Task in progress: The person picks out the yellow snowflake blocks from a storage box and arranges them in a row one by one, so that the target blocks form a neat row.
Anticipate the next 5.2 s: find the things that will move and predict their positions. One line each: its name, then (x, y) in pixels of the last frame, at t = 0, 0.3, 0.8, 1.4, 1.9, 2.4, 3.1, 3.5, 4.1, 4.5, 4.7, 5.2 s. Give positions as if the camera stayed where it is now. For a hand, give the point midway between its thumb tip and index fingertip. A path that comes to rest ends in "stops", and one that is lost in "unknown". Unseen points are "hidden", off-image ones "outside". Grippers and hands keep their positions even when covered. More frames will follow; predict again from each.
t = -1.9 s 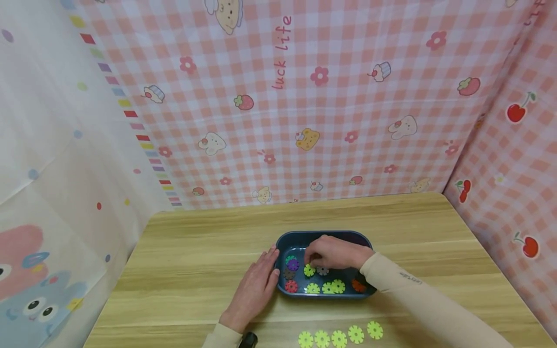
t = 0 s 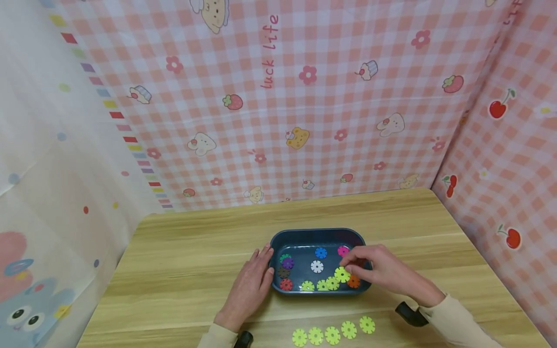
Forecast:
yellow snowflake block: (342, 275) (350, 280) (363, 286) (373, 296) (379, 305) (383, 314) (383, 320) stops
right hand: (339, 265) (346, 269) (359, 274) (369, 282) (374, 291) (376, 300) (376, 306) (376, 307) (373, 288) (347, 278) (333, 274) (311, 273)

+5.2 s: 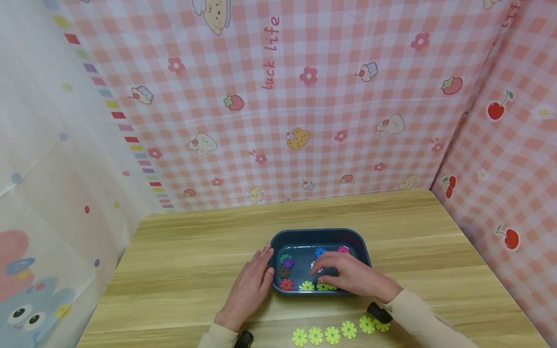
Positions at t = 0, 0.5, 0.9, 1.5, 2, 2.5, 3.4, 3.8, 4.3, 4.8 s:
yellow snowflake block: (307, 286) (307, 286) (307, 286) (309, 285) (311, 282) (313, 278) (327, 274) (336, 275) (348, 276) (361, 279)
right hand: (311, 273) (304, 278) (303, 281) (305, 282) (305, 277) (308, 270) (322, 266) (331, 267) (343, 268) (356, 271)

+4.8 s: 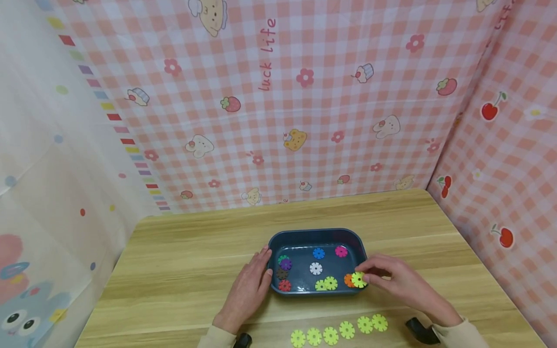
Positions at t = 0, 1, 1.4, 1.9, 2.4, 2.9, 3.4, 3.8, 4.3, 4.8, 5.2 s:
yellow snowflake block: (359, 279) (382, 289) (389, 296) (396, 305) (396, 312) (396, 317) stops
right hand: (353, 271) (376, 280) (383, 286) (390, 294) (391, 300) (389, 304) (390, 302) (379, 285) (340, 271) (328, 273) (325, 276)

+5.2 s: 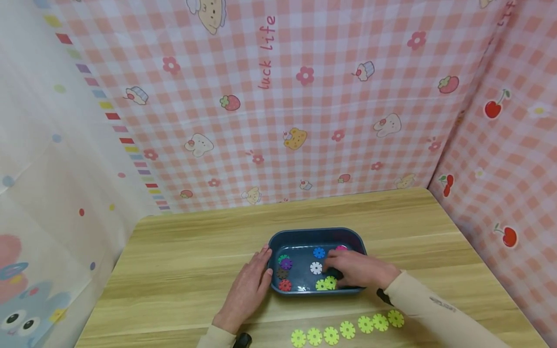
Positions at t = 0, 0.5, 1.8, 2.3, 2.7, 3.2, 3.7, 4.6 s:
yellow snowflake block: (331, 283) (329, 281) (335, 268) (344, 268) (352, 269) (366, 271) (378, 274) (401, 287)
right hand: (325, 276) (324, 278) (330, 266) (338, 267) (346, 268) (359, 269) (370, 272) (394, 283)

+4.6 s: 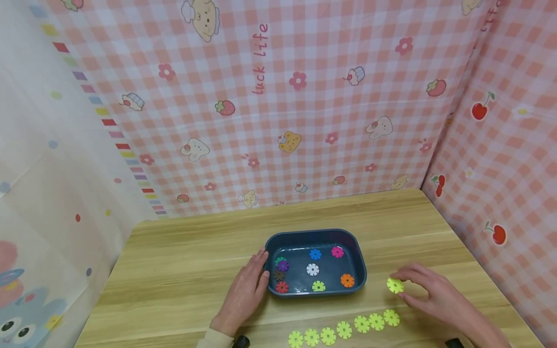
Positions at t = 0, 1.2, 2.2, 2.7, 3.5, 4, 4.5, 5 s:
yellow snowflake block: (395, 285) (407, 309) (406, 313) (407, 314) (407, 314) hidden hidden hidden
right hand: (388, 282) (398, 305) (395, 302) (375, 285) (336, 273) (322, 272) (315, 274) (313, 279)

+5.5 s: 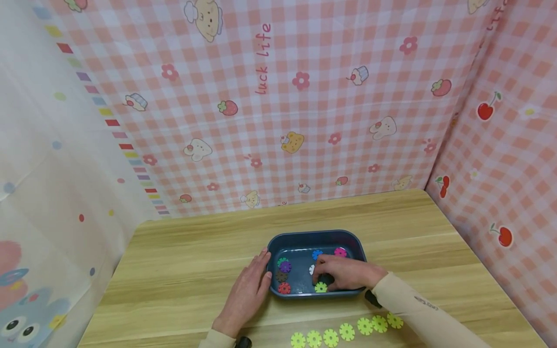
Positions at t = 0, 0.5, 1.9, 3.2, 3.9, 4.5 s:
yellow snowflake block: (321, 287) (322, 285) (319, 278) (339, 273) (357, 273) (373, 275)
right hand: (317, 283) (317, 282) (314, 270) (334, 266) (353, 264) (367, 266)

